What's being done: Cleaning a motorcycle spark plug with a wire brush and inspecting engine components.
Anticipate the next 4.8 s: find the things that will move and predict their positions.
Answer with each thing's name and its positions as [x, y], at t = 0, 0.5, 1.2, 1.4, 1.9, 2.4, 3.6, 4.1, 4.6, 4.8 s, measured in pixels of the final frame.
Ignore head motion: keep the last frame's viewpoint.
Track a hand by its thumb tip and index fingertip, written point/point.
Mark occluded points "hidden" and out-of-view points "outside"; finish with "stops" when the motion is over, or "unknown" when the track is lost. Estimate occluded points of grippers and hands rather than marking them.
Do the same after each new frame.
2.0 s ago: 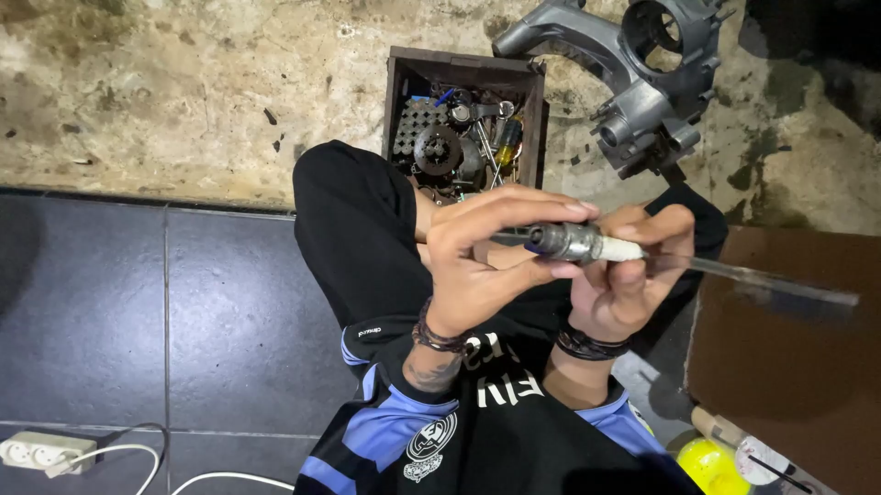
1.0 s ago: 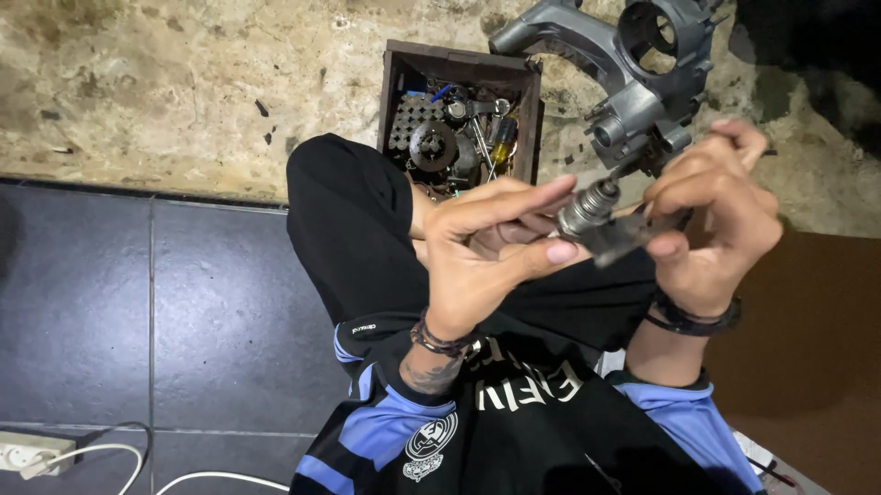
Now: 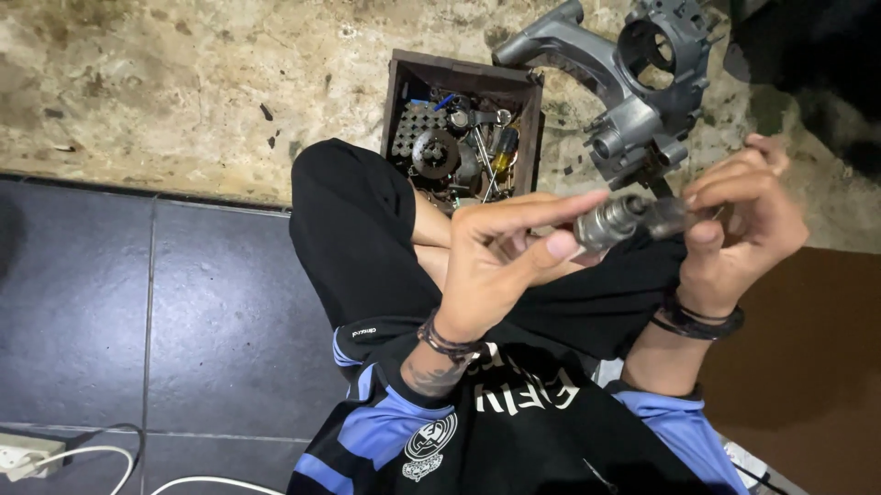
spark plug with white ceramic insulator: [597, 227] [590, 227] [600, 218] [575, 230] [600, 241] [602, 261] [603, 282] [611, 282] [600, 258] [591, 249]
wire brush with blue handle: [709, 209] [689, 238] [703, 229] [694, 225] [707, 181] [716, 189] [706, 183] [736, 168] [708, 161] [711, 114]
left hand: [576, 246]/[595, 197] [573, 244]/[583, 199] [588, 239]/[586, 203] [551, 245]/[561, 210] [579, 260]/[584, 218] [583, 276]/[588, 244] [579, 291]/[593, 274] [579, 290]/[593, 270] [576, 276]/[584, 251] [559, 263]/[567, 235]
right hand: [689, 228]/[693, 206] [646, 260]/[659, 228] [674, 253]/[686, 218] [666, 246]/[678, 221] [698, 208]/[675, 194] [685, 222]/[707, 229] [650, 267]/[697, 260] [674, 201]/[747, 209] [665, 178]/[715, 184] [669, 140]/[700, 158]

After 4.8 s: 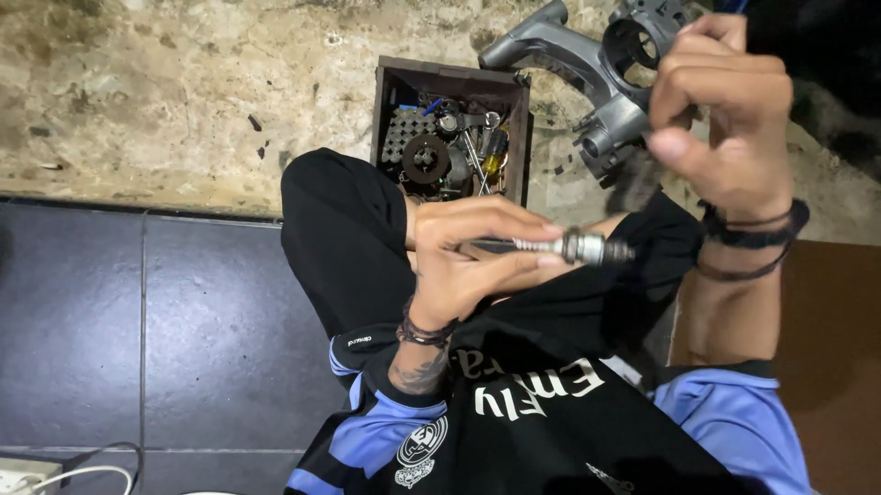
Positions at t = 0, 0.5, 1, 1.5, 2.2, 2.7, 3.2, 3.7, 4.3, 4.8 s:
spark plug with white ceramic insulator: [571, 247] [545, 231] [550, 240] [602, 243] [573, 248] [564, 265] [545, 253] [541, 257] [539, 265] [535, 257]
wire brush with blue handle: [681, 110] [654, 177] [660, 194] [691, 247] [661, 251] [656, 276] [645, 310] [641, 296] [649, 296] [644, 307]
left hand: [542, 262]/[548, 235] [534, 251]/[520, 220] [535, 261]/[517, 233] [549, 268]/[536, 235] [577, 274]/[571, 230] [571, 288]/[559, 249] [563, 274]/[538, 235] [559, 279]/[535, 239] [557, 288]/[535, 248] [555, 277]/[527, 239]
right hand: [642, 136]/[675, 153] [675, 201]/[648, 191] [662, 246]/[616, 178] [652, 252]/[646, 215] [622, 256]/[608, 227] [590, 280]/[602, 241] [564, 278]/[600, 260] [557, 285]/[588, 245] [568, 314]/[590, 234] [558, 283]/[584, 260]

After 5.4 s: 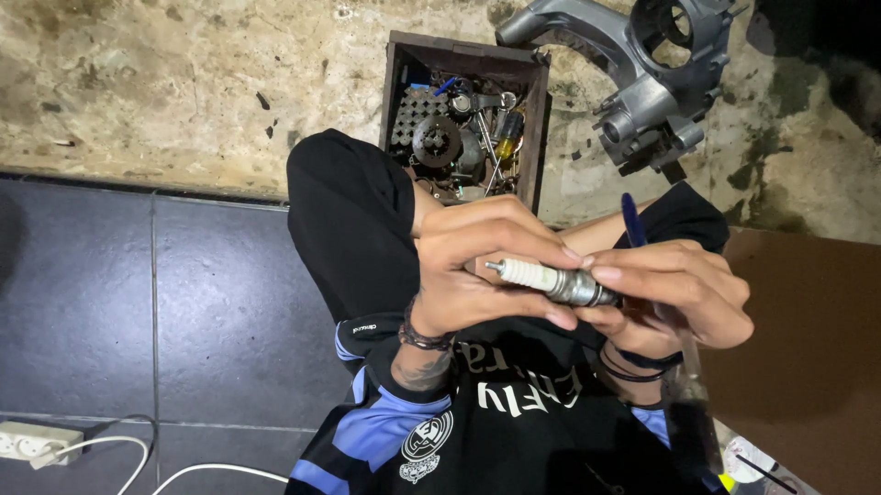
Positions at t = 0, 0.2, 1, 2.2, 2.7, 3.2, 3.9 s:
spark plug with white ceramic insulator: [555, 282] [552, 272] [566, 294] [556, 313] [564, 288] [450, 200] [512, 221]
wire brush with blue handle: [668, 316] [666, 317] [693, 288] [697, 284] [680, 322] [547, 184] [501, 169]
left hand: [576, 323]/[570, 259] [578, 304]/[551, 251] [578, 311]/[579, 267] [581, 348]/[565, 287] [581, 318]/[570, 262] [469, 225]/[452, 179] [546, 242]/[528, 198]
right hand: [581, 308]/[612, 274] [575, 302]/[606, 272] [593, 303]/[604, 252] [608, 324]/[596, 275] [585, 328]/[619, 290] [525, 159]/[532, 135] [511, 180]/[505, 169]

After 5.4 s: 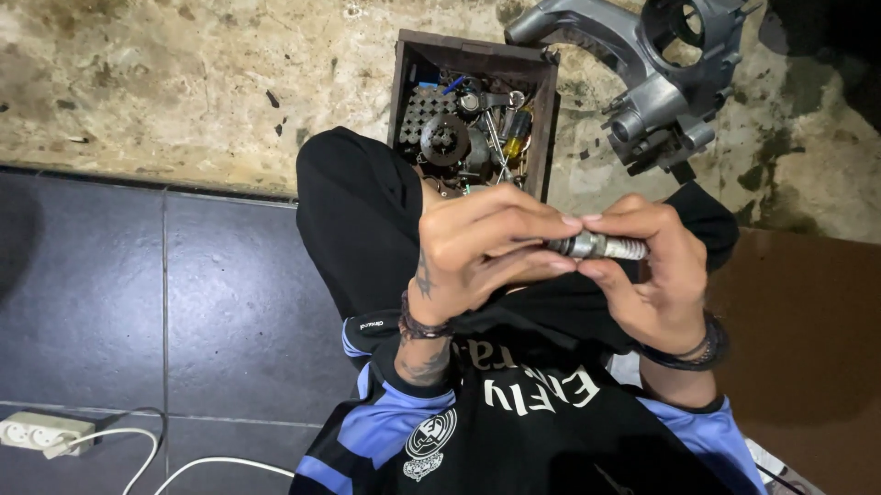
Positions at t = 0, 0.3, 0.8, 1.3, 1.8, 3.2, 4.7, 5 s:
spark plug with white ceramic insulator: [596, 246] [604, 257] [616, 268] [625, 253] [590, 255] [582, 290] [559, 291] [558, 304]
left hand: [573, 264]/[571, 227] [574, 267]/[582, 232] [587, 279]/[590, 239] [618, 290]/[630, 223] [607, 256]/[630, 220] [594, 320]/[594, 269] [584, 305]/[568, 266] [576, 291]/[552, 285]
right hand: [576, 261]/[596, 222] [579, 264]/[609, 230] [596, 281]/[627, 247] [625, 268]/[672, 238] [589, 278]/[657, 229] [600, 311]/[635, 278] [565, 333]/[606, 299] [565, 337]/[596, 310]

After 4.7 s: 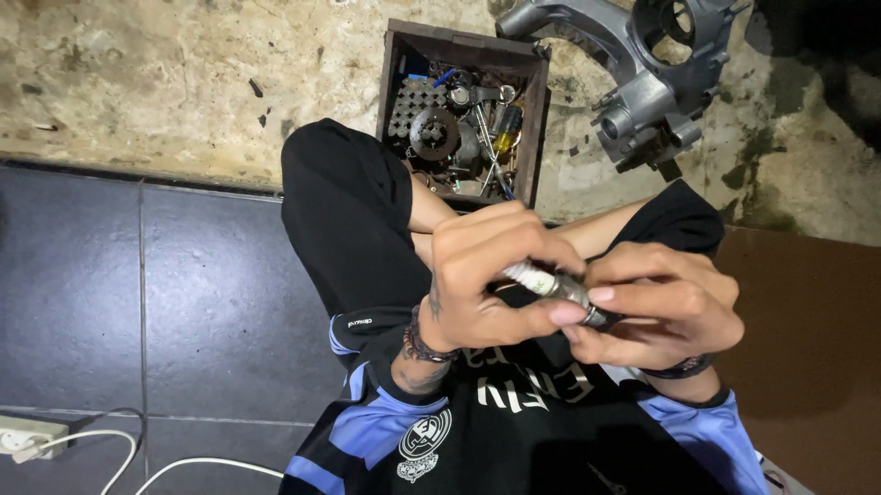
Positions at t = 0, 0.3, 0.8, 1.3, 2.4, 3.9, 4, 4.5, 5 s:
spark plug with white ceramic insulator: [562, 292] [560, 305] [556, 304] [554, 303] [484, 224] [528, 216] [523, 226] [562, 222] [538, 206]
wire brush with blue handle: [493, 159] [493, 159] [493, 159] [493, 159] [492, 166] [653, 212] [647, 234] [625, 290] [600, 307]
left hand: [589, 307]/[573, 268] [580, 293]/[556, 286] [575, 287]/[551, 288] [563, 282]/[547, 278] [487, 246]/[497, 190] [542, 225]/[554, 196] [537, 239]/[548, 215] [559, 225]/[584, 206] [553, 222]/[556, 197]
right hand: [565, 334]/[607, 301] [565, 338]/[597, 312] [563, 325]/[588, 313] [560, 320]/[594, 293] [498, 184]/[507, 164] [675, 226]/[635, 208] [688, 229]/[633, 213] [525, 268]/[597, 217] [529, 274]/[574, 237]

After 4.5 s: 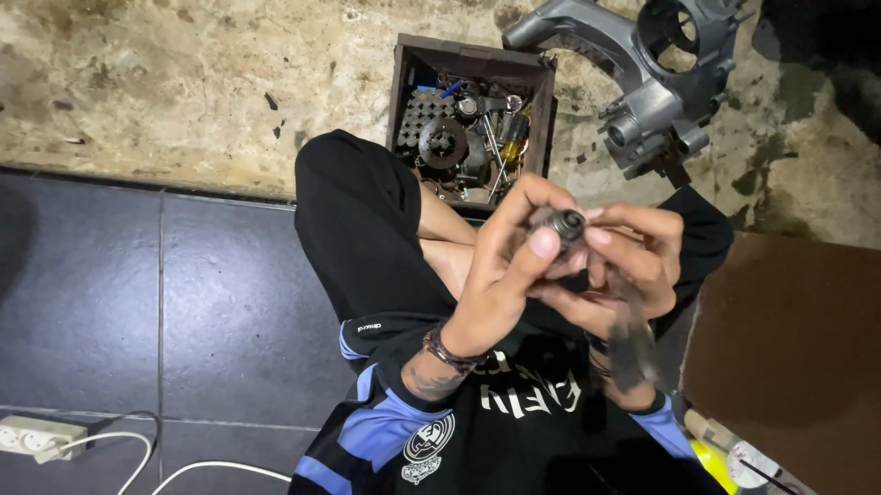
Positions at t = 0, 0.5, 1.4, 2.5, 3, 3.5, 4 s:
spark plug with white ceramic insulator: [556, 230] [531, 214] [626, 269] [595, 218] [607, 210] [594, 195] [618, 210]
wire brush with blue handle: [622, 296] [599, 313] [722, 326] [776, 197] [770, 146] [711, 147] [746, 184]
left hand: [551, 232]/[577, 213] [545, 229]/[549, 205] [606, 340]/[622, 224] [589, 262]/[602, 166] [595, 250]/[608, 160] [585, 232]/[584, 156] [614, 254]/[610, 181]
right hand: [522, 275]/[591, 223] [527, 280]/[569, 244] [598, 339]/[663, 228] [771, 202]/[732, 202] [750, 167]/[754, 168] [664, 160]/[695, 171] [734, 176]/[714, 214]

